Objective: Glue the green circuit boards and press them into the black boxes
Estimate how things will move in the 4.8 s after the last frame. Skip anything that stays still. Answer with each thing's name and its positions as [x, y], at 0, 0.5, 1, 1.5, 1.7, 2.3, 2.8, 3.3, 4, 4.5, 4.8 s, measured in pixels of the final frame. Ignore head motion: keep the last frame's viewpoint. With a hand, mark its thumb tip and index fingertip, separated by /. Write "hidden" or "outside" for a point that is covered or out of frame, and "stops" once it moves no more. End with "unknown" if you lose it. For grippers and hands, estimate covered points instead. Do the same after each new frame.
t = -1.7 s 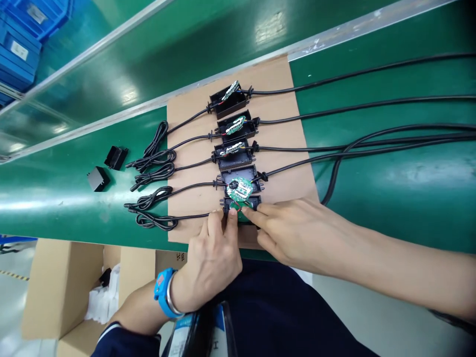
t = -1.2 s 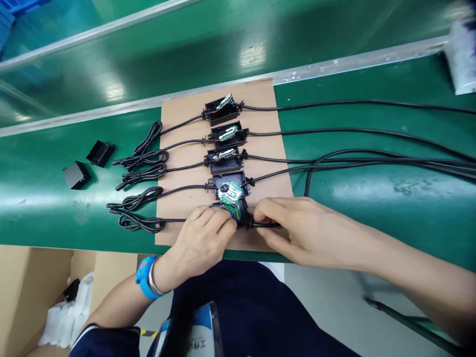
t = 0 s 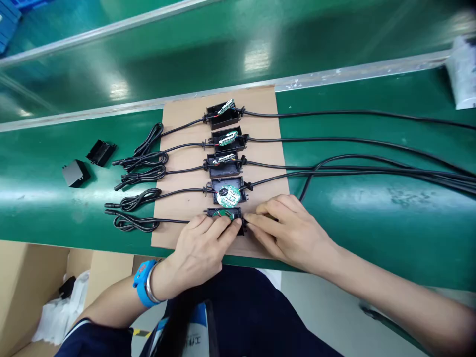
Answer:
left hand: [213, 236]/[240, 219] [195, 196]/[201, 188] [199, 199]/[203, 201] [202, 195]/[203, 200] [202, 195]/[206, 196] [201, 191]/[204, 199] [216, 198]/[227, 192] [219, 200]/[227, 198] [220, 202]/[238, 186] [221, 203]/[239, 186] [198, 188]/[204, 185]
right hand: [253, 220]/[248, 222] [257, 183]/[248, 176] [274, 195]/[261, 202] [244, 196]/[239, 193] [237, 200]/[227, 190] [234, 201]/[228, 197] [248, 198]/[240, 192] [247, 185]/[248, 192] [255, 179]/[254, 190] [250, 179]/[245, 189] [235, 195]/[225, 186]

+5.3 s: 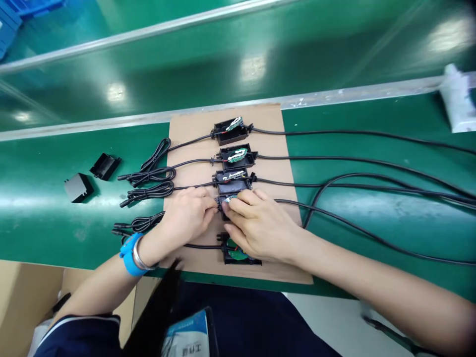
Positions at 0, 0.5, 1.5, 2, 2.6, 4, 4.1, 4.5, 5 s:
black box with wired green circuit board: [228, 205] [239, 212] stops
black box with wired green circuit board: [233, 179] [237, 176] [231, 182] [230, 187] [227, 187] [235, 187] [234, 189] [230, 186] [235, 190]
left hand: [214, 207]/[215, 210] [208, 185]/[211, 186] [210, 188]/[213, 186] [208, 188]/[213, 190] [204, 190]/[207, 191] [231, 200]/[240, 194] [227, 199]/[242, 189] stops
right hand: [227, 226]/[228, 220] [276, 183]/[261, 177] [245, 187]/[233, 184] [245, 197]/[234, 192] [244, 197]/[235, 195] [257, 188]/[254, 193] [257, 189]/[248, 188] [257, 185]/[249, 191] [259, 182]/[254, 189]

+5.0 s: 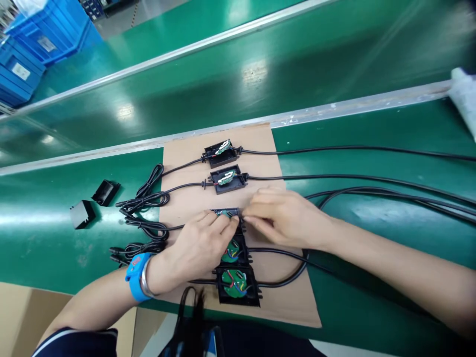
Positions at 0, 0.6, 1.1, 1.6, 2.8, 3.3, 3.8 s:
black box with wired green circuit board: [227, 178] [226, 177] [226, 178] [226, 183] [221, 187] [222, 186] [232, 184]
left hand: [219, 231]/[237, 219] [208, 185]/[205, 185] [214, 188]/[206, 184] [207, 191]/[205, 197] [202, 191]/[202, 194] [205, 198]/[218, 184] [219, 198]/[228, 192]
right hand: [250, 210]/[248, 216] [259, 175]/[242, 177] [238, 182]/[231, 181] [238, 189]/[232, 189] [236, 195]/[234, 195] [237, 197]/[232, 194] [252, 195]/[232, 181]

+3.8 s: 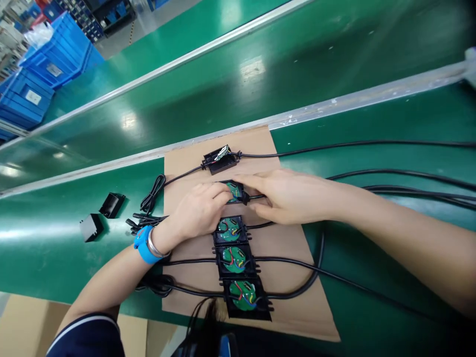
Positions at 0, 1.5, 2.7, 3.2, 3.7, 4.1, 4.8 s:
black box with wired green circuit board: [221, 159] [221, 159] [218, 163] [215, 165] [218, 167] [220, 172] [221, 174]
left hand: [222, 207]/[231, 200] [218, 210]/[238, 194] [199, 167]/[201, 170] [200, 171]/[199, 173] [204, 178]/[202, 181] [204, 178]/[203, 180] [211, 187]/[215, 182]
right hand: [255, 202]/[234, 188] [249, 192]/[246, 192] [232, 149]/[227, 156] [226, 160]/[226, 163] [230, 166]/[225, 170] [231, 176]/[228, 177] [234, 175]/[228, 178]

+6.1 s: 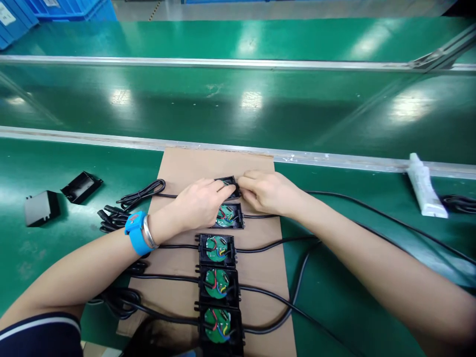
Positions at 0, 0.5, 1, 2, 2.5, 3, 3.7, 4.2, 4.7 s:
black box with wired green circuit board: [220, 326] [220, 326] [220, 326] [220, 326] [220, 326] [220, 326] [210, 326] [226, 338] [210, 245]
black box with wired green circuit board: [219, 284] [219, 284] [219, 284] [219, 284] [219, 284] [219, 284] [219, 284] [218, 281] [222, 216]
black box with wired green circuit board: [217, 249] [217, 249] [217, 249] [217, 249] [217, 249] [209, 256] [220, 280] [220, 280] [226, 210]
black box with wired green circuit board: [226, 215] [226, 215] [226, 215] [226, 215] [213, 220] [225, 229] [225, 229] [225, 229] [217, 187]
black box with wired green circuit board: [228, 187] [232, 185] [228, 175] [209, 194] [221, 197] [221, 197] [221, 197] [221, 197] [216, 180]
left hand: [216, 199]/[233, 190] [209, 195]/[231, 183] [206, 185]/[225, 178] [202, 191]/[202, 193] [205, 210]/[205, 209] [197, 254]/[201, 242] [180, 341]/[198, 319] [132, 289]/[137, 279] [138, 252]/[148, 190]
right hand: [243, 188]/[242, 193] [239, 183]/[233, 181] [232, 175]/[227, 174] [214, 199]/[213, 195] [214, 222]/[212, 206] [209, 263]/[209, 240] outside/[204, 328] [297, 317]/[293, 305] [281, 231]/[280, 181]

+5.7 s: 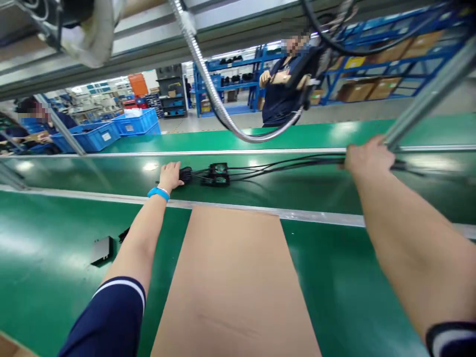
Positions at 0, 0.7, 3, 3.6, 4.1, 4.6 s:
black box with wired green circuit board: [218, 179] [6, 287] [6, 287] [6, 287] [6, 287] hidden
black box with wired green circuit board: [218, 175] [21, 272] [21, 272] [21, 272] [21, 272] hidden
black box with wired green circuit board: [218, 173] [1, 307] [1, 307] [1, 307] [1, 307] hidden
black box with wired green circuit board: [218, 170] [5, 292] [5, 292] [5, 292] [5, 292] hidden
black box with wired green circuit board: [218, 167] [15, 282] [15, 282] [15, 282] [15, 282] hidden
empty black plastic box: [124, 235] [115, 272] hidden [223, 344] stops
empty black plastic box: [102, 250] [102, 250] hidden [225, 293] stops
white bag of black boxes: hidden outside [137, 273] [135, 264] [125, 271] [71, 271]
left hand: [183, 181]/[181, 164] [84, 306]/[86, 283] [143, 273]/[128, 238] [105, 253]/[105, 254] [107, 219]/[112, 220] unknown
right hand: [338, 149]/[355, 150] [143, 259]/[144, 262] unknown

